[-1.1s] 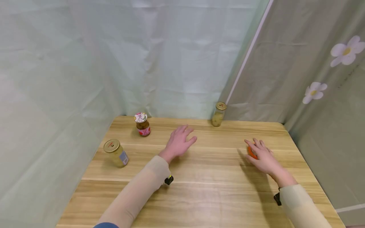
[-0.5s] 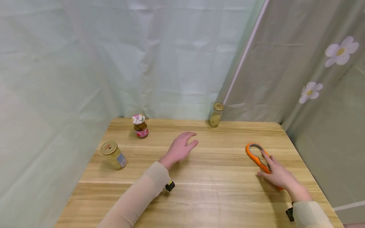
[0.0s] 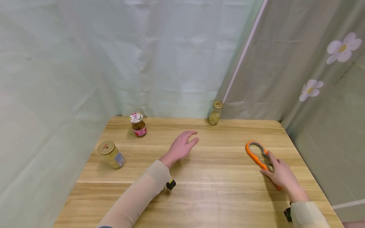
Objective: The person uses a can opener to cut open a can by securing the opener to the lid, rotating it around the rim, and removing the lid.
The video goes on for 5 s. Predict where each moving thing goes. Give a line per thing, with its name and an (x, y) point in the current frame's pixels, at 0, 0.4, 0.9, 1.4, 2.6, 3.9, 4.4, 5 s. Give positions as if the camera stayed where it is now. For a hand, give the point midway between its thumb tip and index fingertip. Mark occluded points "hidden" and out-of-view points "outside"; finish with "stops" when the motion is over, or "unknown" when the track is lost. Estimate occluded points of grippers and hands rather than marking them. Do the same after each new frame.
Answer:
orange and gray jar opener: (263, 161) (267, 160) (265, 163) (268, 159) (254, 149) (249, 141) (249, 140) (252, 140)
left hand: (191, 135) (196, 133) (194, 133) (192, 134) (200, 127) (206, 115) (209, 114) (210, 115)
right hand: (259, 161) (262, 165) (264, 168) (273, 169) (263, 160) (259, 159) (259, 158) (262, 158)

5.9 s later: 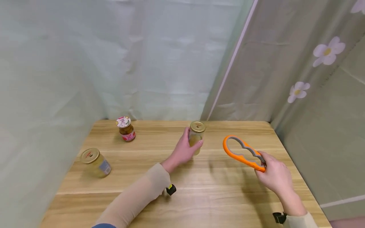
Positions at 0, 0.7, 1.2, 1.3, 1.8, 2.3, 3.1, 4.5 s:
orange and gray jar opener: (246, 154) (229, 152) (227, 148) (223, 148) (200, 152) (192, 156) (185, 157) (190, 172)
slim glass jar: (196, 138) (180, 164) (181, 166) (184, 166) (190, 165) (191, 166) (185, 168) (188, 175)
small gold jar lid: (197, 127) (182, 156) (185, 158) (187, 157) (193, 155) (193, 158) (187, 159) (193, 170)
left hand: (193, 134) (179, 163) (181, 165) (183, 165) (190, 163) (191, 163) (185, 165) (194, 176)
right hand: (253, 161) (237, 161) (230, 154) (228, 153) (208, 151) (202, 152) (200, 162) (201, 165)

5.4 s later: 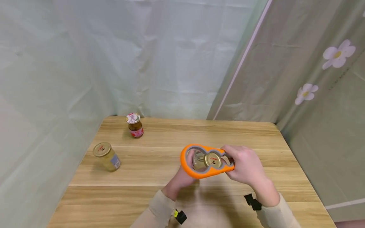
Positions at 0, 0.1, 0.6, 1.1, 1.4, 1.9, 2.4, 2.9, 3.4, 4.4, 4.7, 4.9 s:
orange and gray jar opener: (209, 161) (212, 159) (221, 159) (227, 159) (228, 160) (227, 160) (224, 160) (223, 161) (221, 161) (208, 158) (204, 157) (202, 158)
slim glass jar: (198, 163) (200, 160) (195, 147) (198, 140) (199, 140) (200, 139) (199, 139) stops
small gold jar lid: (213, 160) (216, 159) (224, 161) (229, 161) (231, 162) (230, 161) (227, 162) (226, 162) (224, 162) (211, 158) (208, 158) (205, 159)
left hand: (201, 161) (201, 159) (194, 148) (195, 140) (196, 139) (197, 140) (196, 139) (192, 139) (183, 139) (191, 152) (195, 155) (195, 154)
right hand: (220, 160) (221, 160) (230, 164) (236, 167) (237, 167) (235, 167) (232, 167) (231, 167) (229, 168) (216, 162) (213, 161) (211, 159)

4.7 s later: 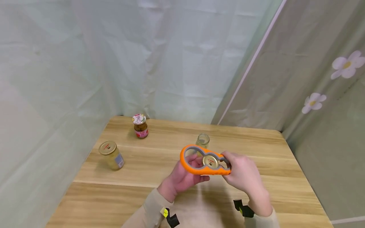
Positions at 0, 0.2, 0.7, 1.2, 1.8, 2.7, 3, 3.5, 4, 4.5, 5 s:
orange and gray jar opener: (207, 161) (205, 161) (203, 163) (201, 168) (203, 169) (204, 170) (204, 171) (205, 172) (208, 173) (212, 173) (214, 173)
small gold jar lid: (210, 162) (208, 163) (207, 164) (205, 167) (207, 168) (206, 169) (206, 171) (203, 171) (198, 169) (197, 172) (197, 173)
left hand: (198, 158) (198, 157) (199, 156) (199, 159) (202, 163) (200, 167) (200, 171) (199, 170) (199, 172) stops
right hand: (216, 165) (214, 164) (212, 163) (210, 163) (208, 165) (209, 167) (209, 168) (209, 169) (213, 171) (216, 173) (218, 174)

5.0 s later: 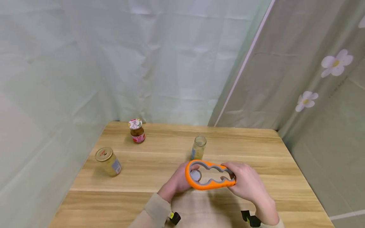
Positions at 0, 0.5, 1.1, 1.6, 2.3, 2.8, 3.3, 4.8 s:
left hand: (195, 175) (195, 176) (195, 175) (196, 173) (196, 172) (197, 175) (197, 174) (187, 162)

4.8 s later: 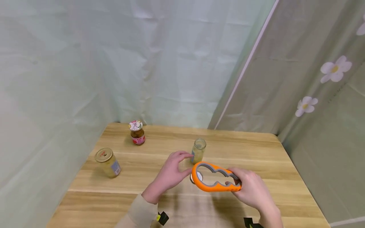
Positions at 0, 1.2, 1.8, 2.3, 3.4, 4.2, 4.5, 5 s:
left hand: (186, 164) (79, 165) (99, 165) (103, 165) (108, 162) stops

